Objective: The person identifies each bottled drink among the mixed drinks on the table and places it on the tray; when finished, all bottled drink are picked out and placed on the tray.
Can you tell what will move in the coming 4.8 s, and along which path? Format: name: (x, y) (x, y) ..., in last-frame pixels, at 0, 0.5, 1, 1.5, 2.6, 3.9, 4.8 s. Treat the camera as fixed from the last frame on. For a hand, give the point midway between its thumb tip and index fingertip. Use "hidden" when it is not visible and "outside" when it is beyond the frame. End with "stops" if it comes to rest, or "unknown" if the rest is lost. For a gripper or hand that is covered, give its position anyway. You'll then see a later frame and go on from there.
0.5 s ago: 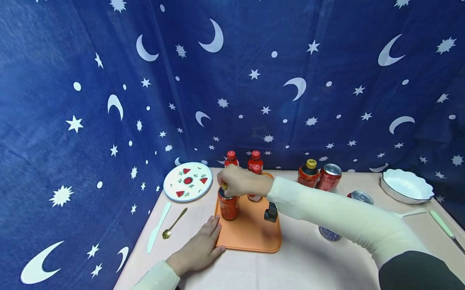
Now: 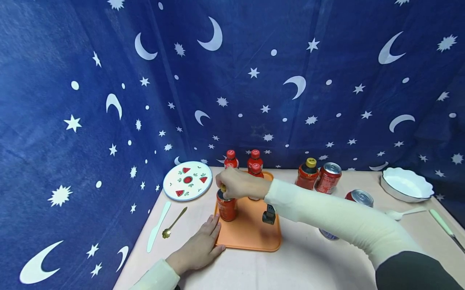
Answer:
dark drink bottle with yellow cap and orange-red label: (307, 176) (307, 176) (307, 176) (310, 178) (310, 178) (276, 195) (254, 202)
right hand: (226, 193) (227, 192) (279, 164) (316, 162) (314, 165) (275, 182) (257, 192)

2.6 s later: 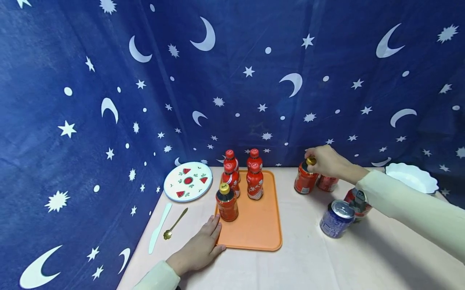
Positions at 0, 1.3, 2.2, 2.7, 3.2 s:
dark drink bottle with yellow cap and orange-red label: (306, 177) (267, 196) (250, 204) stops
right hand: (314, 164) (273, 181) (255, 192) stops

